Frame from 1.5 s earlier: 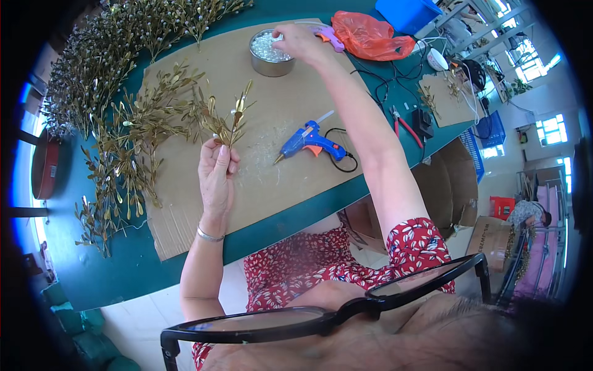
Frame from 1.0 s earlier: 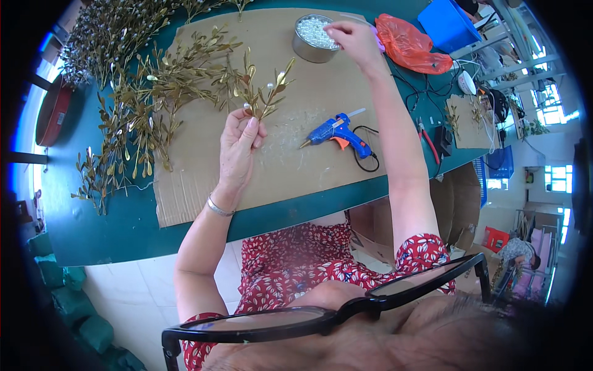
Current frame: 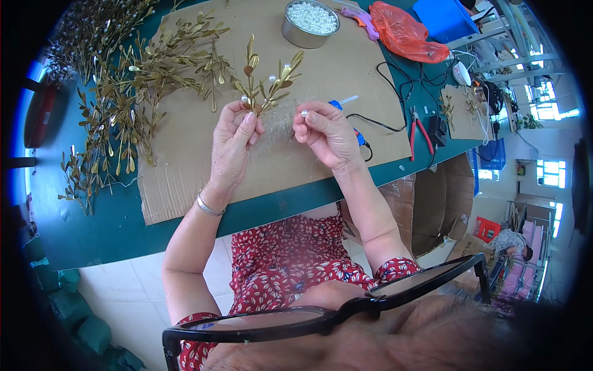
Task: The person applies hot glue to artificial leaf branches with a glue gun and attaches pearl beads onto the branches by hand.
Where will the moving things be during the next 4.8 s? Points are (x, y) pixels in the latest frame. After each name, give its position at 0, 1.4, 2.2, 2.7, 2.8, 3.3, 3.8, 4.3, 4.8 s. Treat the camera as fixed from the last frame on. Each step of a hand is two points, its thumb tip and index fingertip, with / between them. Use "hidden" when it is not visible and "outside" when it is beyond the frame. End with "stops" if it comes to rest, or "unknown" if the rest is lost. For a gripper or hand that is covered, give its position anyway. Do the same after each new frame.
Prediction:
gold artificial leaf branch with pearls: (263, 91) (280, 95) (279, 95) (277, 94) (278, 93) (262, 84) (256, 85) (254, 82) (267, 90)
blue hot glue gun: (341, 119) (341, 119) (341, 119) (341, 119) (341, 119) (328, 118) (361, 111) (359, 101) (405, 99)
white pearl bead: (304, 113) (288, 115) (285, 114) (282, 113) (282, 113) hidden hidden hidden hidden
left hand: (251, 113)/(253, 104) (263, 120)/(260, 106) (261, 119)/(259, 106) (260, 118)/(258, 105) (260, 117)/(258, 104) (249, 111)/(257, 104) (242, 110)/(252, 108) (243, 107)/(250, 102) (242, 113)/(252, 116)
right hand: (307, 114)/(299, 105) (286, 121)/(289, 106) (284, 123)/(286, 105) (281, 122)/(283, 103) (280, 121)/(283, 102) (343, 134)/(351, 121) (363, 141)/(357, 122) (356, 134)/(354, 116) (398, 126)/(391, 112)

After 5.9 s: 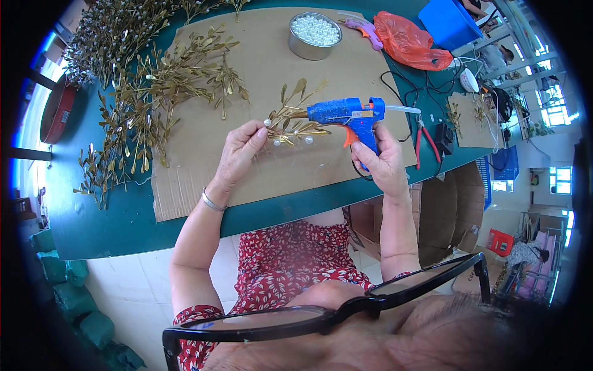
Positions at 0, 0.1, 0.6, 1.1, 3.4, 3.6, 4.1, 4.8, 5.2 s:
gold artificial leaf branch with pearls: (289, 121) (288, 120) (289, 120) (289, 119) (271, 94) (282, 101) (284, 103) (288, 104) (289, 105)
blue hot glue gun: (355, 111) (351, 112) (350, 112) (354, 111) (321, 132) stops
white pearl bead: hidden hidden hidden hidden (334, 57) (335, 75) (304, 92) hidden hidden
left hand: (264, 129)/(270, 134) (263, 129)/(268, 134) (263, 129)/(269, 133) (263, 128)/(269, 134) (257, 121)/(258, 112) (263, 126)/(263, 116) (267, 126)/(268, 117) (273, 129)/(271, 120) (274, 131)/(272, 123)

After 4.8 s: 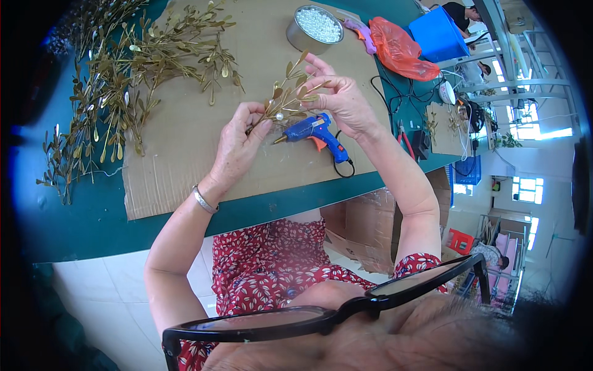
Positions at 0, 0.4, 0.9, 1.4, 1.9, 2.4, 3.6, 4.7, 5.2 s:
gold artificial leaf branch with pearls: (287, 96) (288, 97) (287, 97) (286, 97) (287, 98) (287, 97) (287, 99) (263, 78) (274, 89)
blue hot glue gun: (313, 128) (313, 128) (313, 128) (313, 128) (313, 128) (313, 128) (313, 128) (403, 135) (372, 130)
left hand: (266, 121)/(263, 111) (266, 123)/(264, 114) (265, 123)/(265, 114) (267, 123)/(265, 114) (267, 123)/(266, 115) (266, 122)/(265, 115) (268, 123)/(264, 117) (253, 109)/(253, 98) (254, 109)/(256, 104)
right hand: (305, 106)/(302, 91) (306, 109)/(303, 91) (305, 108)/(301, 92) (306, 109)/(301, 93) (301, 113)/(298, 96) (305, 106)/(303, 92) (304, 107)/(301, 96) (370, 155)/(372, 126) (359, 152)/(349, 144)

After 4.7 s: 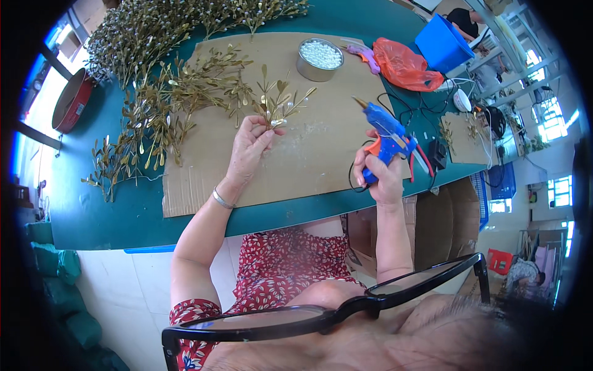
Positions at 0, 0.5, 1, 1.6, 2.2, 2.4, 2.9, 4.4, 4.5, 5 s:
gold artificial leaf branch with pearls: (276, 104) (285, 112) (286, 112) (286, 113) (270, 105) (250, 96) (254, 96) (276, 109) (279, 111) (285, 116)
blue hot glue gun: (391, 133) (361, 131) (358, 128) (355, 125) (369, 122) (353, 124) (313, 129) stops
white pearl bead: hidden hidden hidden hidden hidden hidden hidden (332, 109) (331, 117) (313, 121)
left hand: (270, 129)/(269, 121) (271, 129)/(272, 126) (270, 130)/(271, 126) (271, 131)/(271, 126) (261, 127)/(261, 120) (246, 119)/(247, 113) (247, 119)/(250, 114) (266, 129)/(269, 124) (269, 131)/(272, 126) (273, 134)/(275, 127)
right hand: (367, 157)/(369, 132) (356, 155)/(349, 151) unknown

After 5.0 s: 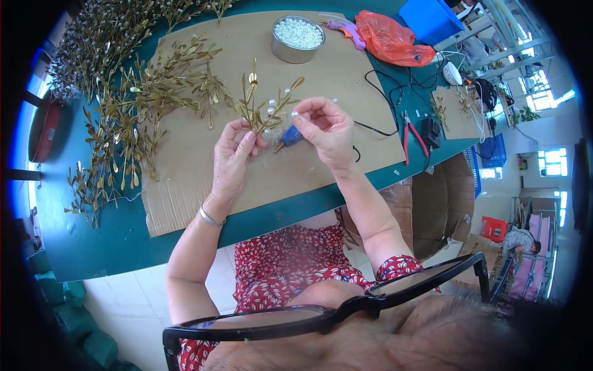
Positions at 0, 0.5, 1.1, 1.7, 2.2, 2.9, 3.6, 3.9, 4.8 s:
gold artificial leaf branch with pearls: (262, 109) (264, 110) (263, 110) (263, 109) (259, 106) (242, 98) (240, 95) (242, 99) (253, 100)
blue hot glue gun: (295, 134) (295, 134) (295, 134) (295, 134) (295, 134) (295, 134) (379, 122) (366, 136) (372, 115)
white pearl bead: (295, 115) (295, 113) (294, 114) (292, 116) (284, 110) hidden hidden hidden hidden
right hand: (295, 122)/(297, 108) (295, 121)/(297, 108) (295, 122)/(296, 113) (294, 123)/(295, 113) (292, 125)/(295, 111) (366, 124)/(367, 131) (358, 146)/(364, 126) (350, 158)/(348, 140) (364, 129)/(353, 114)

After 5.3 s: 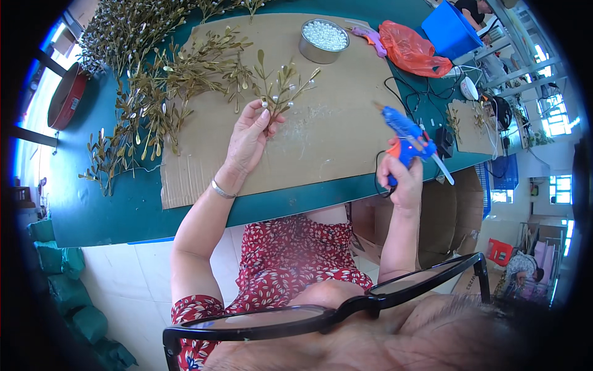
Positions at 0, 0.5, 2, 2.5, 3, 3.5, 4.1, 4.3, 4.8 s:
gold artificial leaf branch with pearls: (280, 92) (287, 96) (295, 101) (280, 96) (257, 81) (268, 85) (275, 86) (288, 91) (290, 95)
blue hot glue gun: (409, 135) (350, 131) (347, 123) (351, 118) (332, 116) stops
white pearl bead: hidden hidden hidden hidden hidden hidden (339, 84) (330, 103) (316, 107)
left hand: (264, 112)/(270, 104) (273, 118)/(277, 104) (277, 121)/(277, 104) (270, 118)/(270, 102) (257, 109)/(254, 94) (266, 114)/(265, 97) (262, 113)/(269, 99) (271, 118)/(275, 101) (275, 119)/(273, 100)
right hand: (393, 156)/(393, 141) (343, 162)/(337, 153) (344, 158)/(338, 151) (367, 149)/(348, 136) (348, 126)/(346, 127) (324, 35)/(327, 32) (338, 87)/(332, 79) (330, 108)/(325, 99) (319, 113)/(318, 103)

